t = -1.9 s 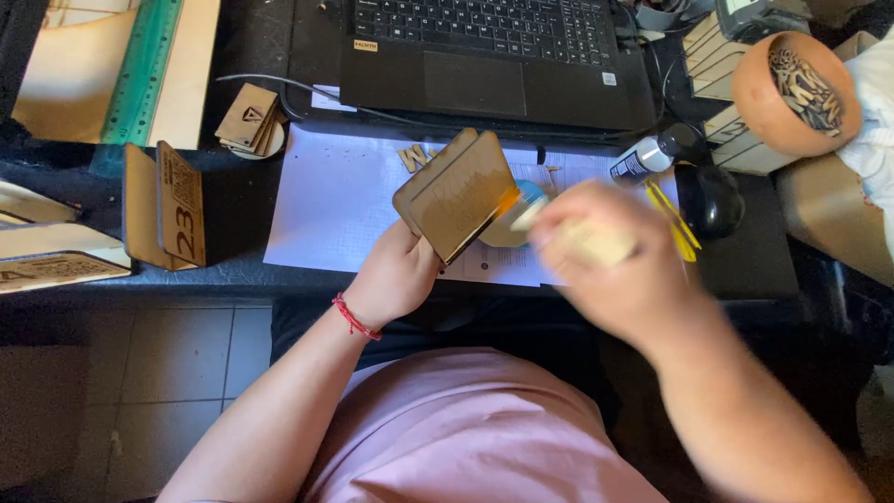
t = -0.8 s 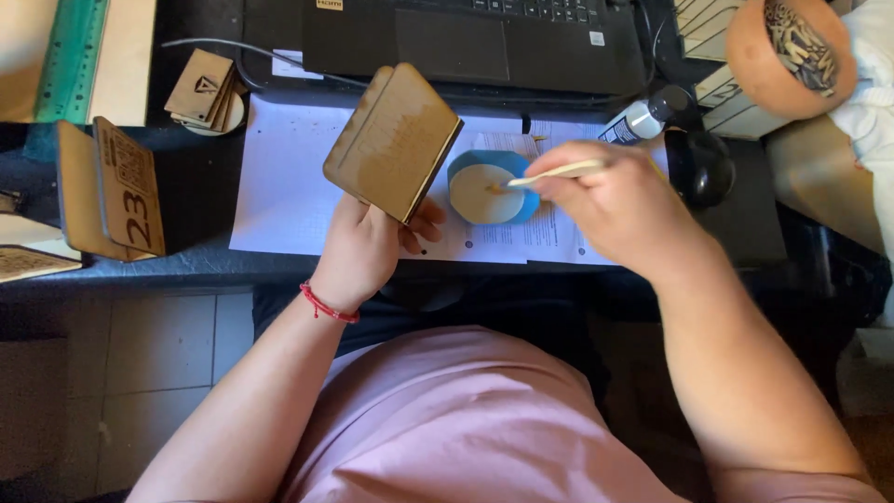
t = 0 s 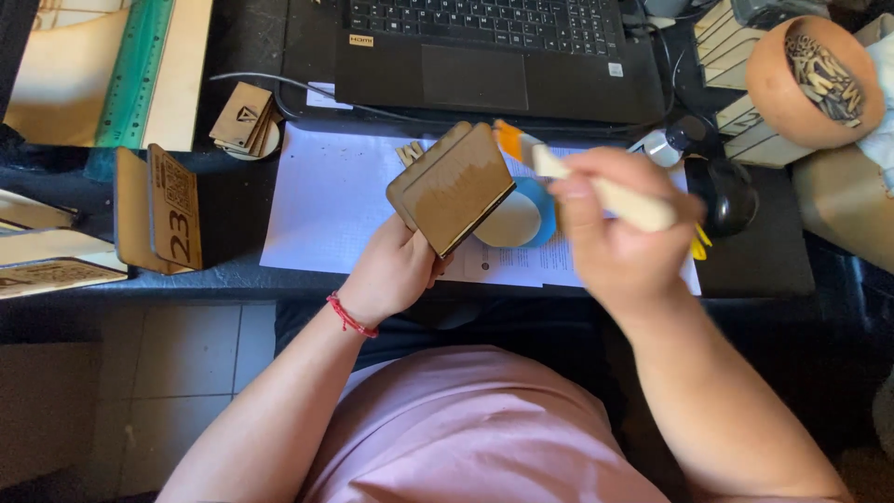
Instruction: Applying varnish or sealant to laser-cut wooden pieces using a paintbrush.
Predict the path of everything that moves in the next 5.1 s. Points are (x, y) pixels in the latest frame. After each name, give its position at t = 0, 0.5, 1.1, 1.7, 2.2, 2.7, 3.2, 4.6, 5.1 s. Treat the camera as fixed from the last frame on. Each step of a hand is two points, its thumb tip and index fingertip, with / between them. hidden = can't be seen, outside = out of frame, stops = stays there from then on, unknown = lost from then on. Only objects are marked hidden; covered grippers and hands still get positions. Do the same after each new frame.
wooden table stand engraved 20: (451, 189) (454, 195) (449, 194) (446, 195) (450, 196) (455, 200) stops
flat paintbrush with cream handle: (583, 179) (557, 174) (626, 153) (540, 234) (572, 230) (602, 191) (581, 182) (476, 279) (511, 284)
left hand: (442, 208)/(445, 278) (439, 209)/(437, 266) (434, 204)/(438, 273) (434, 202)/(436, 275) (433, 208)/(440, 273) (440, 224)/(457, 251) (454, 210)/(459, 256) (454, 216)/(456, 244) (452, 224)/(455, 271)
right hand: (569, 173)/(570, 162) (548, 178)/(535, 176) (627, 141)/(601, 148) (533, 229)/(515, 226) (571, 224)/(557, 221) (600, 178)/(584, 174) (580, 172)/(570, 172) (452, 278)/(450, 276) (502, 283)/(486, 277)

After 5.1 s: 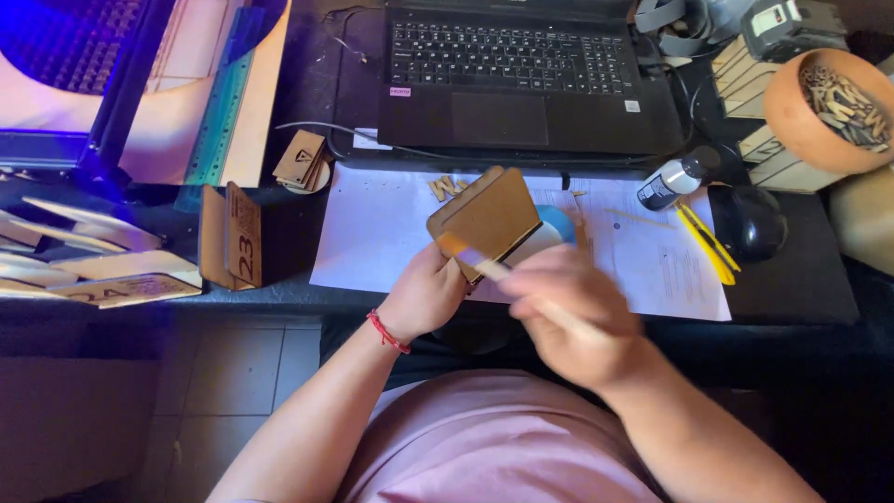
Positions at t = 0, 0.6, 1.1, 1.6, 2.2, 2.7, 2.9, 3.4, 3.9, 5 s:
flat paintbrush with cream handle: (524, 291) (522, 259) (516, 282) (589, 159) (586, 172) (603, 173) (575, 229) (539, 252) (599, 220) (598, 268)
left hand: (476, 244)/(479, 288) (475, 239)/(485, 278) (473, 271)/(470, 290) (474, 264)/(494, 245) (464, 280)/(486, 243) (468, 236)/(474, 289) (470, 238)/(476, 284) (468, 235)/(477, 286) (466, 234)/(475, 285) (469, 241)/(486, 255)
right hand: (515, 289)/(502, 284) (520, 255)/(508, 258) (504, 277)/(488, 276) (594, 147)/(575, 154) (591, 158)/(579, 163) (601, 158)/(590, 166) (573, 218)/(555, 223) (531, 243)/(527, 250) (604, 211)/(590, 214) (608, 270)/(598, 266)

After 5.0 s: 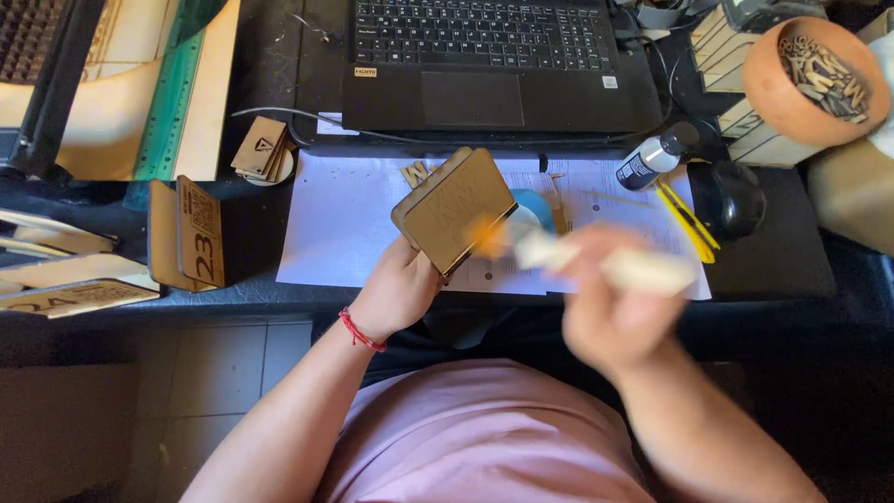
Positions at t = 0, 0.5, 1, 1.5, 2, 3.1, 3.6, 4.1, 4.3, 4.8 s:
wooden table stand engraved 20: (453, 210) (453, 208) (454, 209) (457, 210) (459, 219) (376, 224) (354, 232) (389, 224) (389, 224) (425, 248)
flat paintbrush with cream handle: (578, 256) (526, 266) (514, 244) (540, 196) (661, 141) (685, 287) (669, 293) (672, 296) (671, 306) (663, 306)
left hand: (445, 230)/(465, 244) (444, 223)/(454, 278) (445, 225)/(452, 283) (445, 234)/(451, 269) (446, 239)/(453, 269) (357, 258)/(328, 273) (356, 291)/(317, 305) (323, 251)/(312, 234) (350, 244)/(341, 223) (402, 298)/(400, 264)
right hand: (589, 258)/(578, 254) (516, 253)/(508, 260) (508, 233)/(503, 240) (538, 193)/(533, 195) (666, 121)/(651, 124) (682, 292)/(682, 278) (672, 299)/(670, 283) (681, 312)/(680, 293) (671, 315)/(668, 293) (661, 318)/(660, 296)

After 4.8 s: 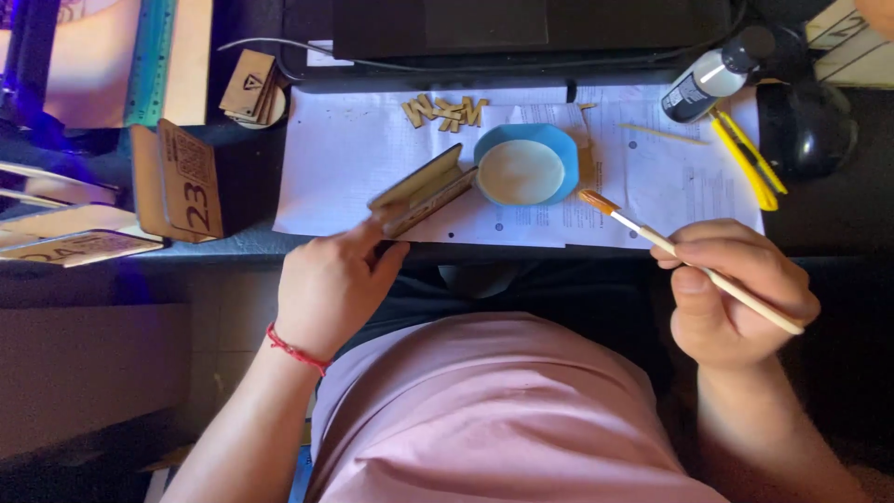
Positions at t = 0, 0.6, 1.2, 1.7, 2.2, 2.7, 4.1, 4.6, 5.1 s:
wooden table stand engraved 20: (422, 193) (410, 213) (391, 207) (434, 201) (453, 197) (455, 194) (447, 198) stops
flat paintbrush with cream handle: (687, 260) (575, 153) (619, 110) (658, 150) (537, 209) (538, 219) (626, 213) (637, 235) (626, 251)
left hand: (398, 247)/(397, 210) (403, 264)/(387, 278) (402, 266)/(410, 251) (433, 262)/(436, 242) (447, 257)/(458, 254) (448, 256)/(455, 258) (437, 256)/(445, 247) (429, 264)/(439, 258) (437, 260)/(445, 251)
right hand: (682, 275)/(686, 248) (558, 163)/(564, 150) (612, 94)/(603, 101) (700, 149)/(663, 145) (529, 215)/(514, 201) (526, 218)/(516, 207) (611, 207)/(601, 200) (612, 228)/(598, 220) (598, 247)/(587, 236)

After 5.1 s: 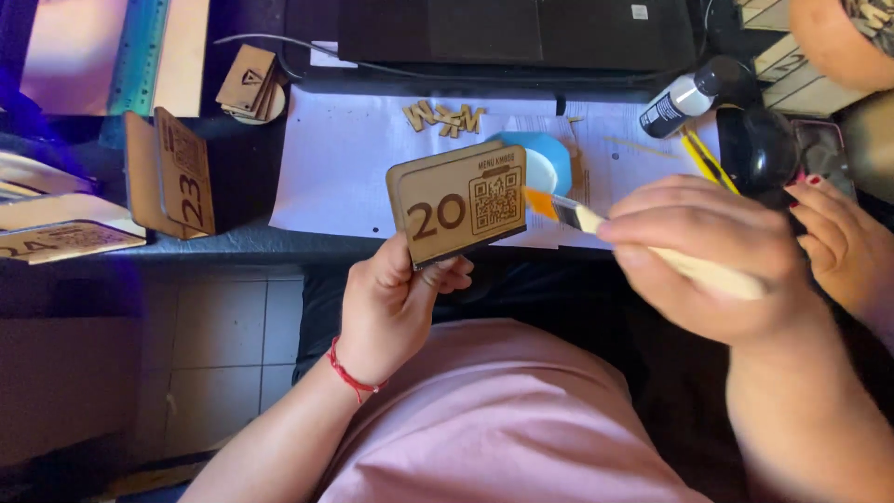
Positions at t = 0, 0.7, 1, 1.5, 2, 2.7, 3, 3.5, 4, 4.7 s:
wooden table stand engraved 20: (457, 203) (472, 185) (484, 196) (474, 192) (477, 196) (474, 198) (486, 202) (386, 145) (376, 140) (384, 144)
flat paintbrush with cream handle: (641, 245) (560, 281) (682, 213) (707, 250) (682, 269) (627, 228) (593, 228) (629, 134) (543, 150) (581, 137)
left hand: (447, 259)/(454, 250) (458, 258)/(471, 247) (466, 255)/(470, 240) (468, 261)/(470, 241) (462, 268)/(476, 251) (461, 261)/(473, 239) (478, 260)/(485, 242) (392, 196)/(394, 190) (384, 195)/(385, 177) (389, 195)/(393, 180)
right hand: (615, 241)/(605, 231) (549, 294)/(527, 268) (684, 248)/(681, 209) (718, 291)/(736, 260) (691, 303)/(693, 268) (618, 221)/(606, 207) (586, 223)/(565, 206) (623, 132)/(596, 134) (541, 128)/(532, 156) (572, 121)/(572, 148)

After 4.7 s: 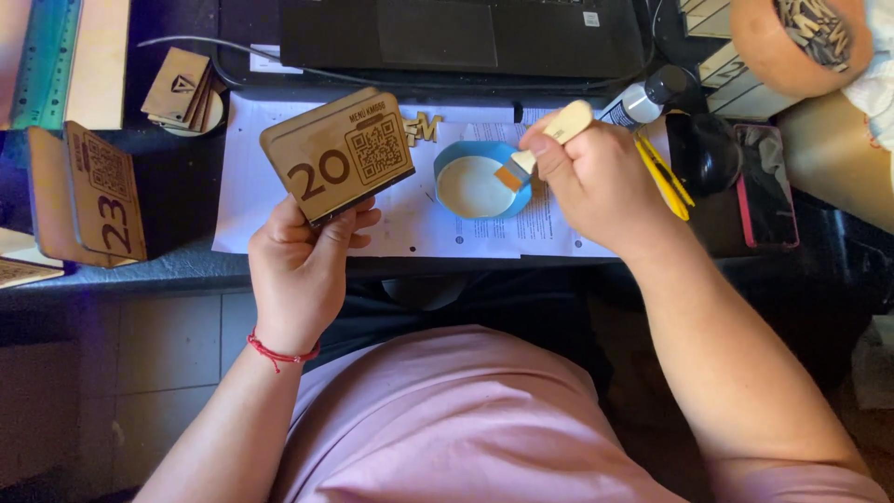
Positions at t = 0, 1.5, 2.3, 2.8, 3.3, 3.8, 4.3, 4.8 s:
wooden table stand engraved 20: (338, 155) (392, 176) stops
flat paintbrush with cream handle: (542, 145) (448, 185) (427, 186) (421, 183) (428, 180) (487, 165) (535, 167) (561, 182)
left hand: (346, 209)/(350, 192) (373, 224)/(383, 207) (371, 221)/(380, 203) (370, 221)/(379, 201) (371, 219)/(378, 203) (372, 219)/(380, 210) stops
right hand: (532, 130)/(533, 156) (429, 187)/(423, 181) (411, 186)/(399, 189) (407, 184)/(399, 188) (413, 181)/(405, 183) (479, 159)/(454, 155) (531, 155)/(503, 155) (555, 177)/(539, 163)

